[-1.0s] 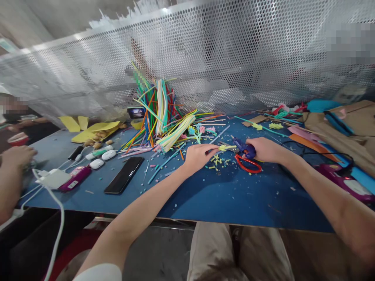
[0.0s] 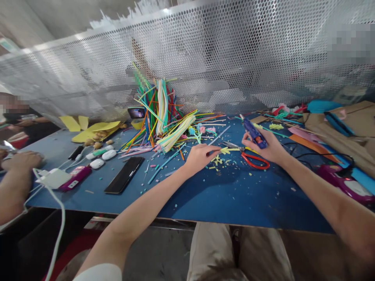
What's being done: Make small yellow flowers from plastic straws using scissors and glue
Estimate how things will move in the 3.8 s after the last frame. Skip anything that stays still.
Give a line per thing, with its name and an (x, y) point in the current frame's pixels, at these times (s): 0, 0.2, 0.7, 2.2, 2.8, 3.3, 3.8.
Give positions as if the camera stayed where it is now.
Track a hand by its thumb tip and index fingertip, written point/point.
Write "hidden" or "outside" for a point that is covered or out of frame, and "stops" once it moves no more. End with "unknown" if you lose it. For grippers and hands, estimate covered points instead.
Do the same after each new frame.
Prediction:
blue hot glue gun: (254, 133) (249, 140) hidden (242, 153) (245, 153) (247, 152) (243, 154)
small yellow straw flower: (226, 151) (228, 153) (227, 158) (222, 154) (223, 158) (222, 156) (220, 155)
right hand: (245, 142)/(249, 142) (237, 151)/(245, 150) unknown

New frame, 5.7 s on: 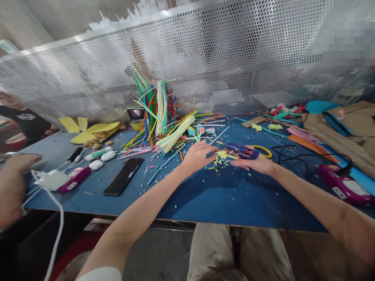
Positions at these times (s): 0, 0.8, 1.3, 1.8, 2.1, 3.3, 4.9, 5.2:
blue hot glue gun: (242, 151) (248, 142) (246, 144) (245, 142) (246, 142) (246, 144) (250, 141) (255, 143)
right hand: (231, 164)/(238, 163) (234, 149)/(238, 153) (233, 157)/(241, 155) (233, 153)/(241, 153) (233, 152)/(241, 153) (235, 153)/(242, 152) (237, 151)/(241, 146) (246, 152)/(248, 149)

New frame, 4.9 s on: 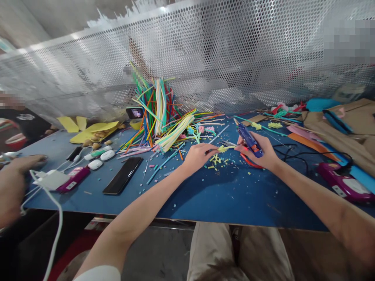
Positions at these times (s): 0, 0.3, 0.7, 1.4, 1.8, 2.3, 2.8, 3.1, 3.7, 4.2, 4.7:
blue hot glue gun: (249, 140) (254, 142) (248, 150) (246, 151) (246, 151) (246, 151) (251, 142) (250, 144) (248, 148) stops
small yellow straw flower: (223, 149) (221, 147) (221, 147) (221, 148) (221, 148) (221, 147) (218, 143) (218, 142) (218, 143) (219, 144) (222, 147)
left hand: (219, 152)/(219, 150) (217, 150)/(216, 148) (217, 149)/(216, 148) (218, 150)/(217, 148) (217, 150)/(217, 148) (217, 149)/(216, 148) (214, 146)/(212, 145) (214, 146)/(212, 144) (213, 146)/(212, 145) (216, 148)/(214, 147) (218, 150)/(217, 149)
right hand: (237, 150)/(241, 145) (245, 150)/(248, 148) (241, 159)/(249, 156) (238, 160)/(252, 157) (238, 160)/(252, 157) (238, 160)/(251, 157) (249, 147)/(251, 138) (236, 154)/(230, 154) (222, 162)/(220, 162) (234, 153)/(225, 152) (237, 143)/(235, 143)

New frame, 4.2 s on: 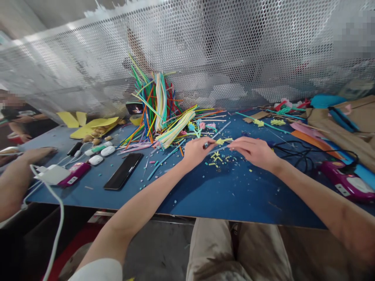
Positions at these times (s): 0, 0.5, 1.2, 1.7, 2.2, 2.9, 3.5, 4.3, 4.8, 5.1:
right hand: (235, 150)/(226, 148) (239, 140)/(237, 140) (233, 146)/(232, 148) (233, 145)/(230, 148) (233, 145)/(231, 147) (232, 146)/(232, 148) (233, 145)/(233, 145) (231, 145)/(231, 144) (232, 145)/(232, 145) (233, 145)/(234, 148)

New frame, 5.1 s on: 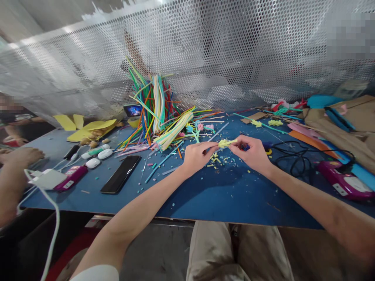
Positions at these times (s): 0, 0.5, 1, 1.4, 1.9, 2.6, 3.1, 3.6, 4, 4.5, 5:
blue hot glue gun: hidden hidden hidden hidden (252, 144) (264, 139) (274, 137) stops
scissors with red and yellow handles: hidden hidden (247, 152) (247, 152) (247, 152) (247, 152) (249, 151) (247, 130) (243, 139) (242, 142) (241, 142)
small yellow straw flower: (224, 144) (224, 144) (223, 143) (223, 145) (220, 141) (220, 140) (217, 136) (212, 133) (211, 131) (213, 134) (212, 138)
left hand: (218, 149)/(218, 146) (218, 149)/(219, 147) (217, 148)/(218, 145) (219, 150)/(220, 148) (215, 146)/(217, 148) (215, 145)/(216, 148) (213, 142)/(213, 149) (209, 138)/(211, 146) (208, 138)/(212, 141) (211, 141)/(214, 144) (211, 141)/(214, 146)
right hand: (231, 146)/(232, 149) (231, 146)/(232, 150) (238, 141)/(239, 147) (234, 143)/(231, 144) (254, 146)/(247, 138) (275, 135)/(262, 135) (252, 157)/(250, 150) (244, 136)/(249, 134) (239, 146)/(245, 137) (237, 149)/(244, 140) (237, 149)/(244, 143)

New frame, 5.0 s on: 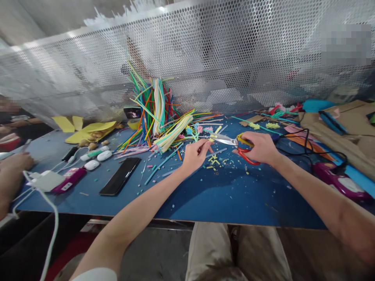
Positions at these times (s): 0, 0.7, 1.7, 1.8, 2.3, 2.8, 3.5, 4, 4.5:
small yellow straw flower: (212, 140) (212, 139) (219, 145) (221, 148) stops
left hand: (211, 143)/(214, 148) (211, 142)/(214, 147) (214, 148)/(215, 148) (216, 151)/(216, 151) (220, 155)/(220, 155) (220, 154)/(220, 154) (219, 153)/(219, 152) (219, 153)/(220, 153) (217, 152)/(217, 151)
right hand: (236, 151)/(243, 145) (239, 146)/(241, 145) (245, 140)/(246, 139) (242, 139)/(240, 138) (231, 152)/(231, 152) (229, 152)/(228, 152) (232, 149)/(229, 150) (232, 150)/(228, 151) (234, 148)/(232, 149)

